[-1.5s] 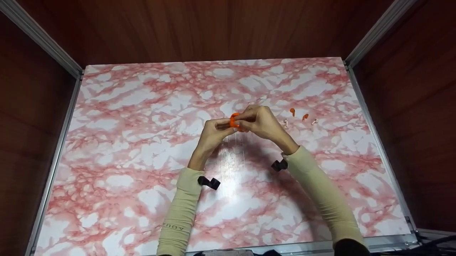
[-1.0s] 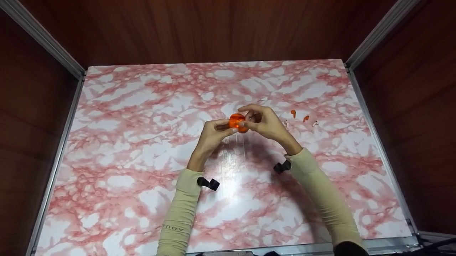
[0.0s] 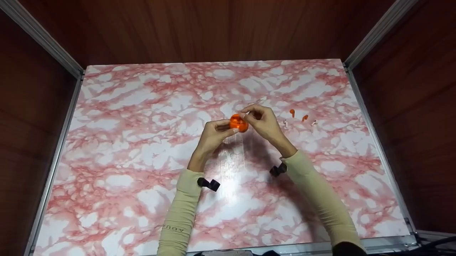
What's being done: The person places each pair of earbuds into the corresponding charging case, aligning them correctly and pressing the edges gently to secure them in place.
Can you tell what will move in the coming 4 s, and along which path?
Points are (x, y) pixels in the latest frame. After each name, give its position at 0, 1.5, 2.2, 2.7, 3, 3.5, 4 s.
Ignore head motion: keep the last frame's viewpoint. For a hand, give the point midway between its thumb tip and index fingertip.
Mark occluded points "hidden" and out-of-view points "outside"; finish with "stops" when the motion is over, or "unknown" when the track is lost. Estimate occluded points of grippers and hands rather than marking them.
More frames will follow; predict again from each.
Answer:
round orange charging case: (237, 122) (231, 123) (202, 130) (195, 133) (195, 134) (195, 134) hidden
left hand: (242, 124) (237, 122) (205, 129) (197, 133) (196, 133) (196, 125) (211, 121)

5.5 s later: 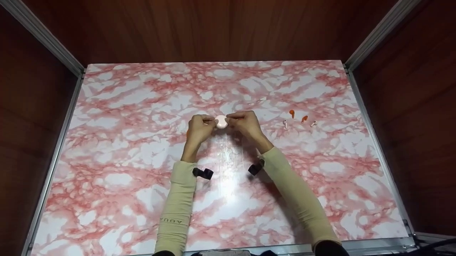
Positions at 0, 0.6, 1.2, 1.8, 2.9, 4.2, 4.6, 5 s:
pale pink charging case: (222, 122) (225, 124) (227, 121) (229, 123) stops
left hand: (221, 118) (225, 121) (228, 121) (231, 123) stops
right hand: (229, 116) (232, 117) (235, 116) (235, 117) (238, 116) (243, 112) (258, 110) (273, 113)

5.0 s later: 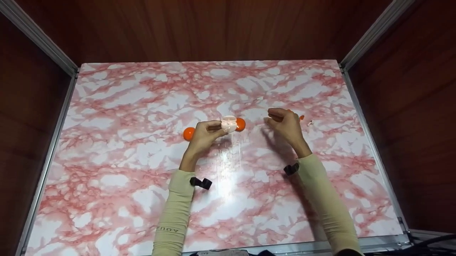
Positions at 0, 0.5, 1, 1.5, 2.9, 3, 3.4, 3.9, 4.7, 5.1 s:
pale pink earbud: hidden hidden hidden hidden hidden hidden (258, 117) (247, 114) (239, 112) (239, 115)
right hand: (270, 113) (282, 119) (287, 125) (286, 125) (276, 116) (273, 115) (260, 114) (249, 111) (244, 107) (243, 109)

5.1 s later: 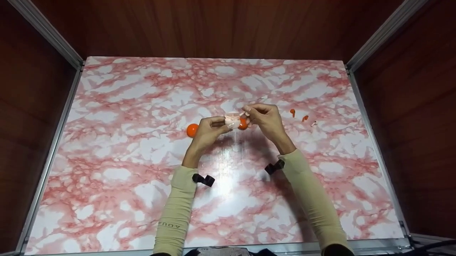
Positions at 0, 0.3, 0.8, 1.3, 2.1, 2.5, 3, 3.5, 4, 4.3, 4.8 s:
pale pink earbud: (244, 113) (242, 112) (242, 112) (238, 110) (233, 114) (231, 116) (229, 119) (228, 119) hidden hidden hidden
right hand: (248, 107) (246, 108) (244, 108) (243, 106) (241, 108) (239, 112) (235, 116) (235, 115) (233, 117) (233, 117) (242, 113)

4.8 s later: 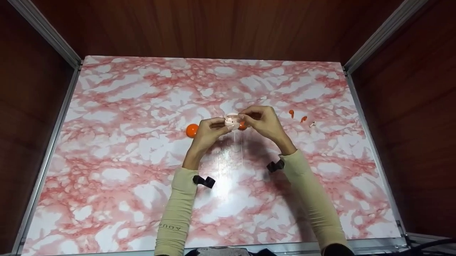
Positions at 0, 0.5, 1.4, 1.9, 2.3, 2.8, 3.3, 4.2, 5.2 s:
pale pink earbud: (312, 124) (312, 124) (312, 124) hidden hidden hidden hidden (281, 113) (251, 113)
right hand: (242, 114) (267, 109) (316, 108) (317, 121) (319, 126) (318, 125) (318, 121) (285, 110) (255, 112)

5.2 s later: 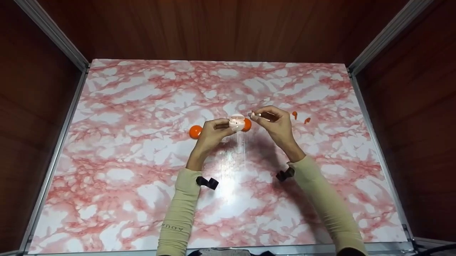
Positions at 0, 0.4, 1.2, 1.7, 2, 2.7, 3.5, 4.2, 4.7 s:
pale pink earbud: (254, 114) (254, 113) (252, 113) (248, 113) (245, 115) (242, 119) hidden hidden hidden
right hand: (257, 113) (256, 110) (256, 109) (253, 110) (250, 112) (248, 116) (250, 114) (247, 116) (246, 116)

